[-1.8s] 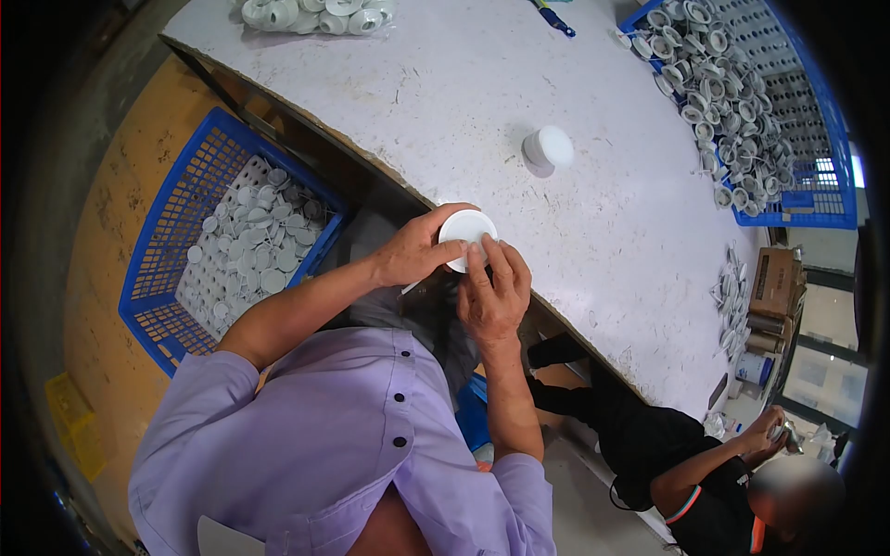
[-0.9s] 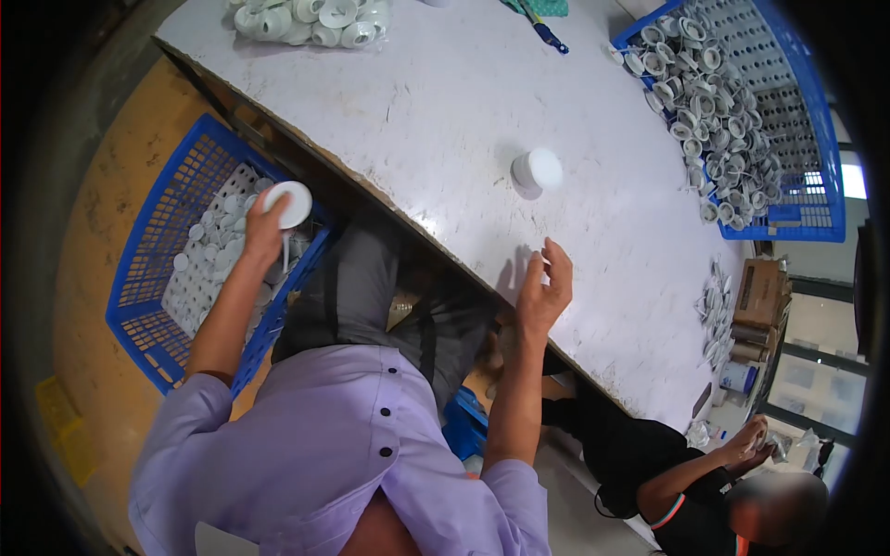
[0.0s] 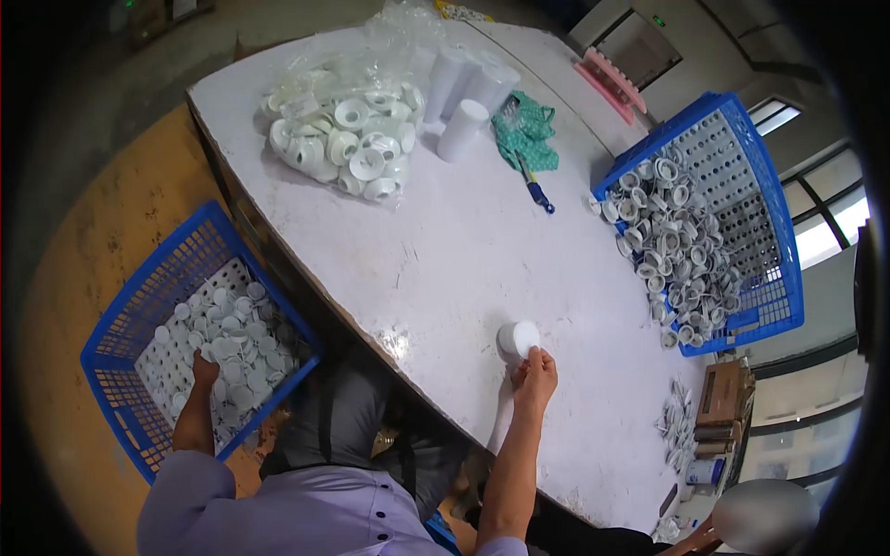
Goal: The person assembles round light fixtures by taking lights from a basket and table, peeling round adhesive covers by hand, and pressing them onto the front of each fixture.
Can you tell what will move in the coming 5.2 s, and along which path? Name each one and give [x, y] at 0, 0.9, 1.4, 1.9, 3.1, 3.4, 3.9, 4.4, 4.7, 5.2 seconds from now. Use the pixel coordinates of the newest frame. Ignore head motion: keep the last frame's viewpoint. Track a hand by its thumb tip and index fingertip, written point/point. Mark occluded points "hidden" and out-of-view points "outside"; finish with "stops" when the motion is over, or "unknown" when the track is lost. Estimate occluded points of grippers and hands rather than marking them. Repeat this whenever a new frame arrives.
round white light fixture: hidden hidden hidden hidden [652, 440] [646, 433] [574, 415] [563, 428] [543, 448] [516, 447]
thin white round cover: [526, 338] [482, 417] [489, 436] [496, 448] [541, 453] [549, 454] [540, 461] [557, 473] [545, 459] [520, 451]
left hand: [212, 362]/[201, 347] [483, 414]/[485, 405] [478, 426]/[467, 431] [474, 436]/[483, 431] [550, 462]/[557, 459] [538, 452]/[542, 447] [557, 427]/[552, 386] [554, 443]/[562, 406] [528, 462]/[545, 422] [506, 455]/[518, 423]
right hand: [536, 349]/[534, 352] [489, 414]/[487, 412] [493, 427]/[488, 424] [507, 439]/[502, 426] [627, 447]/[633, 442] [622, 430]/[622, 427] [533, 462]/[538, 455] [548, 474]/[546, 472] [544, 458]/[544, 452] [519, 446]/[524, 446]

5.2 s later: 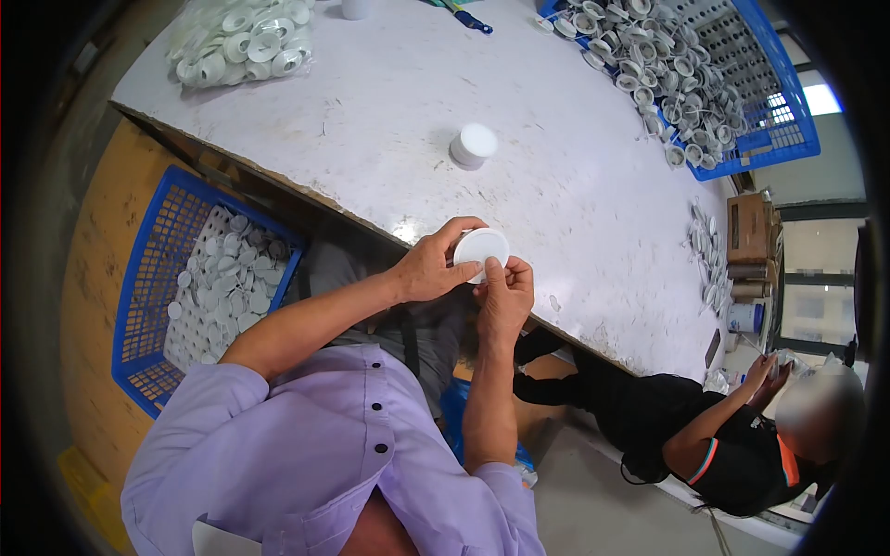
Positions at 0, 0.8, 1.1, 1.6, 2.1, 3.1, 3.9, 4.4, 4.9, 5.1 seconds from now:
round white light fixture: [481, 253] [417, 242] [299, 221] [208, 311] hidden hidden hidden hidden hidden hidden
round white light fixture: hidden hidden hidden hidden hidden hidden [649, 244] [649, 238] [610, 250] [586, 256]
thin white round cover: [481, 253] [422, 243] [306, 222] [213, 311] hidden hidden hidden hidden hidden hidden
thin white round cover: [478, 140] [478, 140] [478, 140] [477, 139] [498, 149] [438, 248] [507, 278] [542, 341] [587, 323] [589, 310]
left hand: [476, 269]/[482, 228] [422, 245]/[424, 217] [295, 213]/[303, 203] [214, 309]/[207, 306] [206, 320]/[198, 314] [431, 249]/[432, 260] [471, 276]/[480, 264] [610, 255]/[608, 243] [550, 255]/[562, 218] [566, 270]/[582, 228]
right hand: [494, 258]/[504, 259] [434, 245]/[445, 254] [469, 197]/[469, 201] [493, 142]/[497, 151] [518, 157]/[516, 157] [456, 252]/[454, 253] [525, 279]/[514, 280] [549, 344]/[545, 341] [593, 326]/[590, 320] [597, 310]/[597, 304]

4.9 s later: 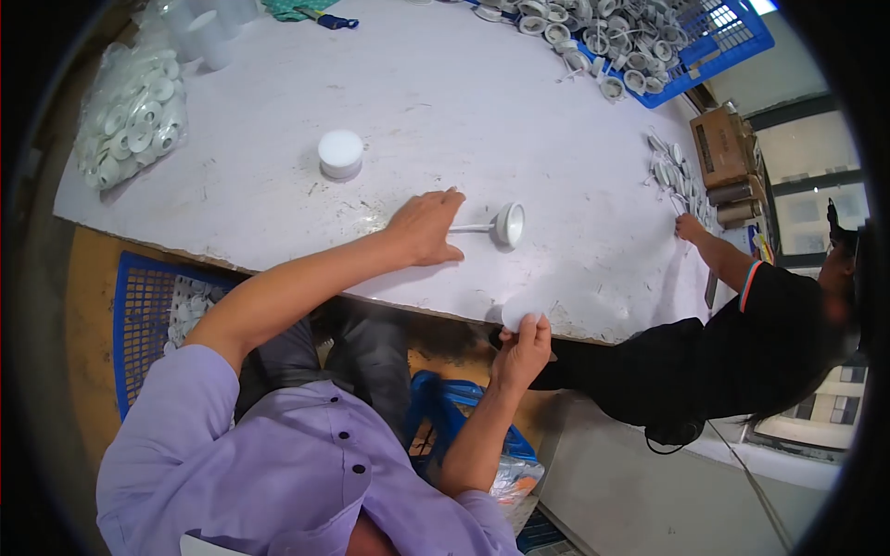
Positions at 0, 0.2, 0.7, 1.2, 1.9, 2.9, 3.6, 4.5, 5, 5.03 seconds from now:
round white light fixture: [510, 225] [486, 240] [429, 296] [357, 317] [264, 327] [157, 374] hidden hidden hidden hidden
thin white round cover: [523, 313] [519, 299] [444, 290] [367, 311] [284, 319] [161, 375] hidden hidden hidden hidden
thin white round cover: [341, 147] [341, 147] [341, 147] [341, 147] [341, 147] [341, 147] [339, 149] [296, 240] [319, 282] [320, 281]
left hand: [454, 247]/[459, 200] [482, 258]/[489, 204] [447, 315]/[449, 255] [381, 310]/[387, 269] [306, 331]/[301, 278] [169, 375]/[160, 364] [213, 350]/[207, 340] [255, 263]/[268, 251] [310, 294]/[307, 302] [310, 294]/[307, 301]
right hand: [531, 315]/[527, 308] [531, 296]/[531, 288] [463, 287]/[470, 276] [399, 301]/[416, 292] [334, 304]/[347, 296] [117, 513]/[124, 528] [347, 146]/[363, 154] [309, 244]/[304, 249] [320, 283]/[325, 285] [324, 283]/[329, 285]

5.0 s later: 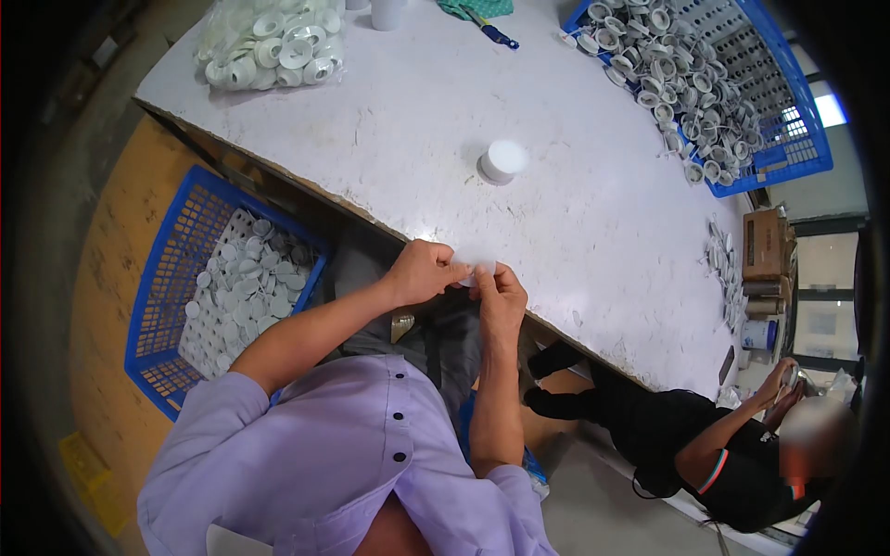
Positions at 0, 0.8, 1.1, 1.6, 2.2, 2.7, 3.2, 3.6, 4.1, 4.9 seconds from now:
round white light fixture: hidden hidden hidden [683, 302] [630, 273] [581, 263] [549, 289] [526, 286] [508, 283] [455, 246]
thin white round cover: [476, 263] [538, 292] [537, 292] [581, 308] [567, 281] [527, 299] [544, 289] [522, 284] [504, 282] [457, 248]
left hand: [465, 271]/[454, 276] [493, 172]/[527, 154] [495, 176]/[522, 158] [534, 266]/[544, 255] [562, 264]/[561, 240] [567, 282]/[575, 239] [530, 315]/[553, 263] [514, 295]/[529, 260] [499, 289]/[513, 256] [463, 241]/[463, 228]
right hand: [485, 265]/[484, 268] [543, 296]/[536, 297] [544, 295]/[537, 296] [584, 312]/[579, 310] [571, 286]/[580, 273] [526, 315]/[533, 313] [548, 295]/[555, 292] [527, 288]/[538, 293] [512, 284]/[515, 296] [470, 261]/[474, 269]

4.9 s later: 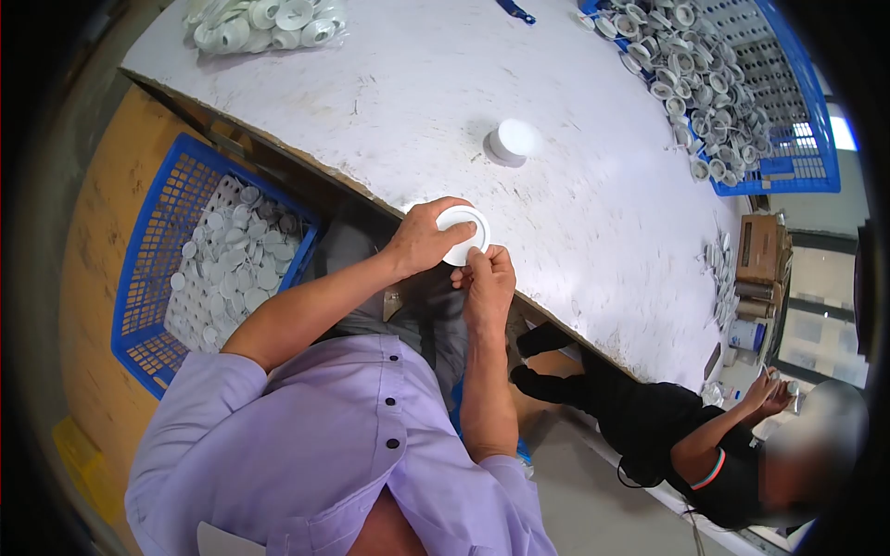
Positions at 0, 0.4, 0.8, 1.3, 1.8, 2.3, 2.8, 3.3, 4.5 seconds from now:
round white light fixture: [463, 234] [430, 214] [293, 196] [177, 278] hidden hidden hidden hidden hidden
thin white round cover: [463, 234] [438, 217] [304, 202] [178, 279] hidden hidden hidden hidden hidden
thin white round cover: [519, 138] [519, 138] [519, 138] [530, 143] [481, 187] [472, 233] [472, 245] [488, 261] [476, 259]
left hand: [469, 226]/[469, 210] [425, 216]/[442, 191] [297, 213]/[292, 181] [191, 283]/[182, 276] [403, 207]/[418, 197] [468, 235]/[451, 248] [462, 243]/[462, 254] [464, 262]/[479, 249] [474, 265]/[467, 267]
right hand: [475, 247]/[479, 256] [456, 226]/[460, 233] [534, 157]/[547, 163] [541, 149]/[538, 157] [497, 199]/[489, 202] [490, 241]/[482, 247] [491, 252]/[481, 255] [505, 260]/[494, 254] [489, 265]/[481, 261]

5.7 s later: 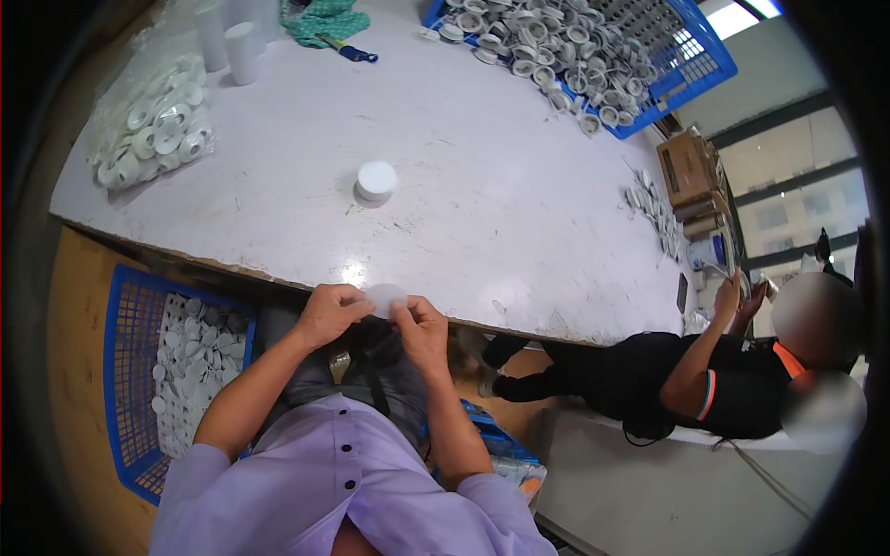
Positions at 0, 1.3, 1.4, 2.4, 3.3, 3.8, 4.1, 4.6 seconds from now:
round white light fixture: hidden [489, 154] [489, 154] [482, 190] [440, 280] [410, 285] [401, 288] [373, 295]
thin white round cover: [385, 300] [515, 285] [503, 283] [504, 288] [444, 280] [412, 281] [402, 285] [376, 292]
left hand: [371, 305]/[368, 309] [485, 227]/[499, 212] [495, 215]/[507, 202] [486, 205]/[459, 175] [435, 314]/[434, 249] [412, 290]/[409, 253] [399, 292]/[399, 256] [376, 301]/[374, 261]
right hand: [396, 304]/[393, 303] [521, 290]/[517, 289] [509, 289]/[510, 288] [508, 294]/[509, 294] [455, 283]/[452, 271] [423, 284]/[429, 271] [412, 286]/[422, 276] [390, 289]/[402, 297]

